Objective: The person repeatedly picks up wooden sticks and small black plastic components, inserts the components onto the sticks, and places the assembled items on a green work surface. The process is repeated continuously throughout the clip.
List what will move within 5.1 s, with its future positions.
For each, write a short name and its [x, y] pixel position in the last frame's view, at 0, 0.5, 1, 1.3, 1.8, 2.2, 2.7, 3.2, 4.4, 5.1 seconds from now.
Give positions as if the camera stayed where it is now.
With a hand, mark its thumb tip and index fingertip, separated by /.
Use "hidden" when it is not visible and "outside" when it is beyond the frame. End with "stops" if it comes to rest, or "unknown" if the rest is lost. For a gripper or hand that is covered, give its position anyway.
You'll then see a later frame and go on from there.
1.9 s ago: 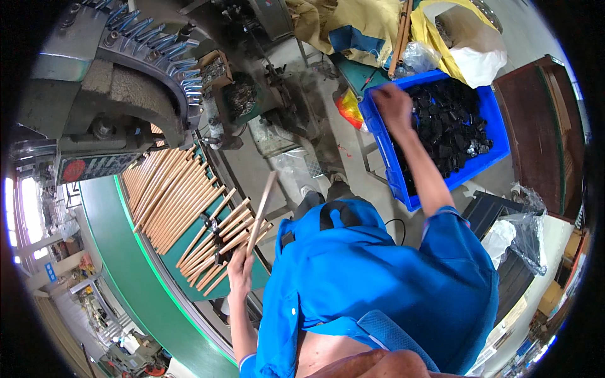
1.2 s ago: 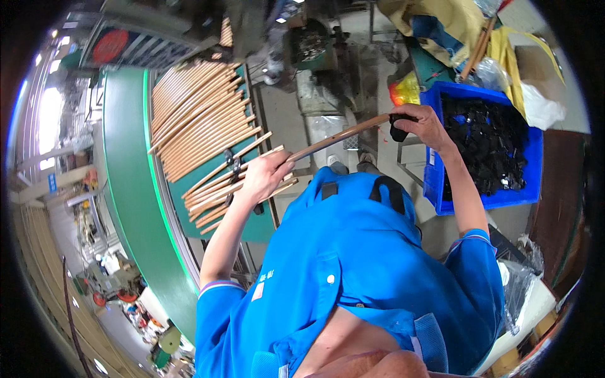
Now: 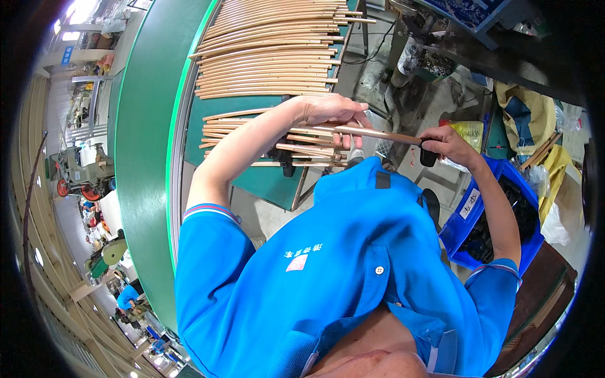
wood-colored curved stick: [326, 129] [341, 114] [355, 103] [365, 59] [363, 47] [371, 51] [373, 51] [371, 50] [271, 129] [281, 126]
black plastic component: [428, 152] [407, 151] [393, 125] [405, 77] [411, 69] [415, 74] [414, 76] [423, 72] [288, 135] [300, 123]
left hand: [367, 105]/[369, 135] [377, 135]/[377, 126] [381, 118]/[390, 104] [392, 73]/[402, 56] [398, 59]/[400, 50] [401, 62]/[408, 52] [400, 63]/[406, 53] [375, 55]/[378, 40] [268, 133]/[270, 122] [269, 97]/[270, 92]
right hand: [424, 146]/[421, 147] [407, 140]/[404, 145] [409, 131]/[413, 107] [444, 91]/[446, 72] [452, 85]/[452, 70] [452, 90]/[450, 77] [446, 90]/[443, 75] [446, 97]/[448, 87] [454, 65]/[453, 60] [447, 63]/[442, 59]

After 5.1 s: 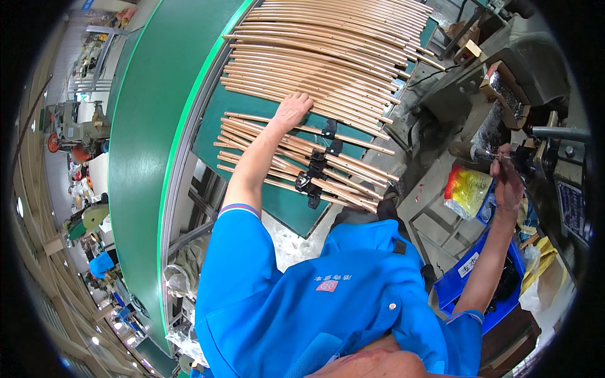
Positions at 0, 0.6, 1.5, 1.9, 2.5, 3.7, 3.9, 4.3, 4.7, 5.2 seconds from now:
wood-colored curved stick: [304, 108] [326, 142] [405, 194] [401, 186] [397, 177] [434, 103] [430, 100] [425, 93] [370, 130] [311, 146]
black plastic component: hidden hidden hidden [499, 250] [464, 237] [486, 158] [486, 158] [489, 157] [415, 168] [334, 155]
left hand: [307, 111]/[309, 105] [325, 160]/[340, 144] [428, 215]/[433, 205] [421, 207]/[426, 199] [427, 210]/[428, 198] [438, 129]/[457, 105] [433, 111]/[450, 100] [457, 132]/[451, 120] [380, 150]/[371, 142] [297, 148]/[315, 141]
right hand: [507, 157]/[503, 148] [483, 169]/[478, 162] [492, 260]/[498, 258] [502, 257]/[506, 247] [471, 241]/[470, 226] [501, 192]/[509, 185] [489, 157]/[491, 151] [492, 131]/[491, 133] [496, 134]/[495, 133] [495, 141]/[496, 135]

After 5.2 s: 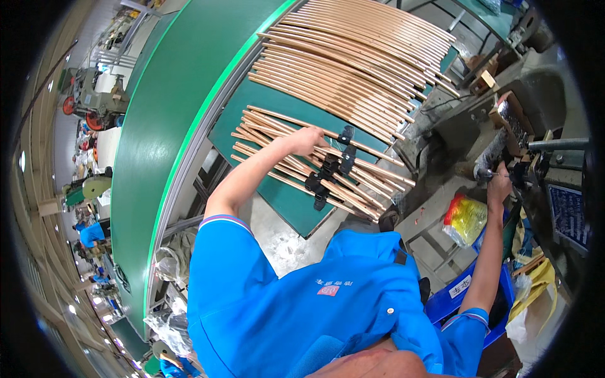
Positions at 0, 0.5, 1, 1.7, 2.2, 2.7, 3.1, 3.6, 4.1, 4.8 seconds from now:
pair of wood-colored sticks: [320, 103] [321, 107] [319, 113] [266, 52] [327, 81] [336, 68] [338, 69] hidden hidden hidden
small bunch of wood-colored sticks: hidden hidden hidden hidden hidden [338, 97] [338, 97] [334, 97] [331, 96] [208, 25]
left hand: [312, 150]/[330, 147] [307, 95]/[305, 102] [307, 101]/[303, 103] [271, 57]/[274, 50] [314, 80]/[318, 79] [314, 59]/[316, 56] [353, 110]/[359, 97] [346, 109]/[356, 99] [348, 103]/[355, 96] outside/[201, 2]
right hand: [499, 168]/[500, 163] [491, 176]/[495, 172] [491, 171]/[499, 164] [489, 168]/[490, 166] [488, 173]/[494, 167] [494, 172]/[497, 173] [492, 171]/[498, 168] [488, 170]/[492, 169] [490, 168]/[499, 165] [491, 166]/[493, 176]

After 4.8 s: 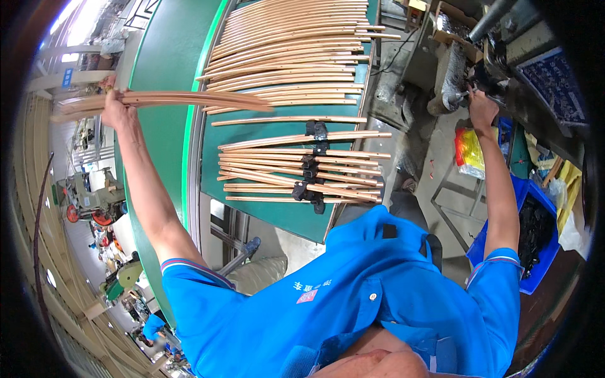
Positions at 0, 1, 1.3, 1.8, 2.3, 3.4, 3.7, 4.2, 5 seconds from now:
small bunch of wood-colored sticks: [147, 98] [289, 109] [296, 107] hidden hidden hidden hidden hidden hidden
wood-colored curved stick: [288, 119] [286, 119] [288, 116] [335, 166] [418, 189] [407, 176] [400, 182] [399, 135] [411, 68]
black plastic component: hidden hidden hidden hidden hidden [514, 194] [492, 200] [440, 145] [459, 98]
left hand: [127, 82]/[130, 82] [288, 121]/[289, 115] [282, 125]/[282, 114] [344, 170]/[352, 154] [433, 197]/[430, 186] [441, 189]/[433, 180] [430, 196]/[420, 184] [429, 148]/[433, 132] [447, 95]/[446, 83]
right hand: [470, 89]/[477, 98] [475, 91]/[477, 86] [482, 100]/[474, 95] [443, 79]/[449, 87] [531, 205]/[535, 205] [510, 201]/[511, 185] [491, 213]/[490, 196] [462, 164]/[463, 133] [482, 114]/[482, 98]

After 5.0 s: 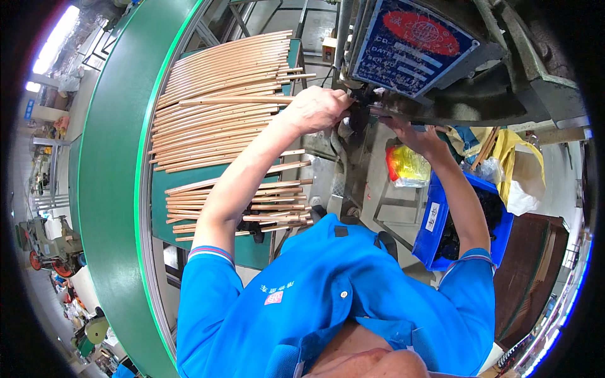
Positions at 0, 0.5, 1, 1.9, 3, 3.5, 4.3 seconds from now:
wood-colored curved stick: [314, 101] [317, 110] [319, 110] [241, 195] hidden hidden hidden
black plastic component: [359, 116] [364, 118] [365, 116] [262, 198] [253, 204] hidden hidden
wood-colored curved stick: hidden hidden hidden [213, 166] [224, 179] [277, 224] [315, 191]
left hand: [345, 116]/[344, 106] [348, 118]/[346, 111] [338, 122]/[339, 115] [248, 200]/[251, 195] [227, 181]/[238, 169] [286, 213]/[295, 217] [330, 195]/[331, 179]
right hand: [384, 124]/[381, 111] [383, 123]/[376, 105] [389, 140]/[389, 132] [387, 95]/[390, 94] [371, 101]/[363, 101] [454, 205]/[459, 196] [469, 192]/[468, 182]

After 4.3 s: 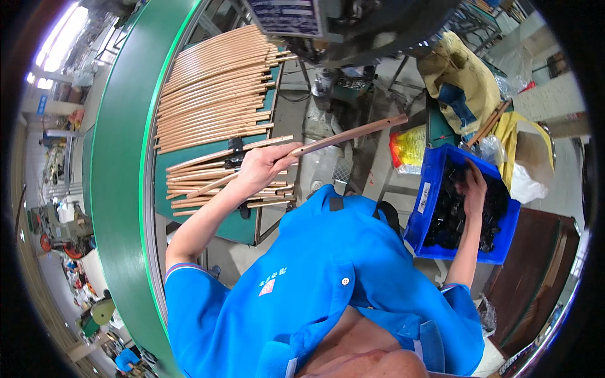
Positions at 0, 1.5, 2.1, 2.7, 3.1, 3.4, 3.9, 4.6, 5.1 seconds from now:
wood-colored curved stick: [284, 157] [283, 155] [278, 141] [284, 79] [285, 83] [280, 85] [268, 86] [224, 201] [224, 201]
black plastic component: hidden [375, 162] [311, 145] [320, 83] [322, 84] [313, 83] [305, 86] [222, 207] [222, 207]
left hand: [296, 160]/[300, 145] [309, 161]/[298, 156] [304, 144]/[297, 130] [313, 84]/[317, 71] [319, 87]/[320, 77] [289, 87]/[300, 80] [308, 87]/[303, 85] [217, 147]/[217, 143] [218, 146]/[220, 140]
right hand: [465, 172]/[464, 161] [376, 162]/[375, 152] [317, 141]/[319, 124] [353, 86]/[348, 72] [350, 85]/[344, 75] [369, 100]/[370, 90] [373, 80]/[375, 69] [377, 78]/[381, 76] [339, 76]/[337, 74]

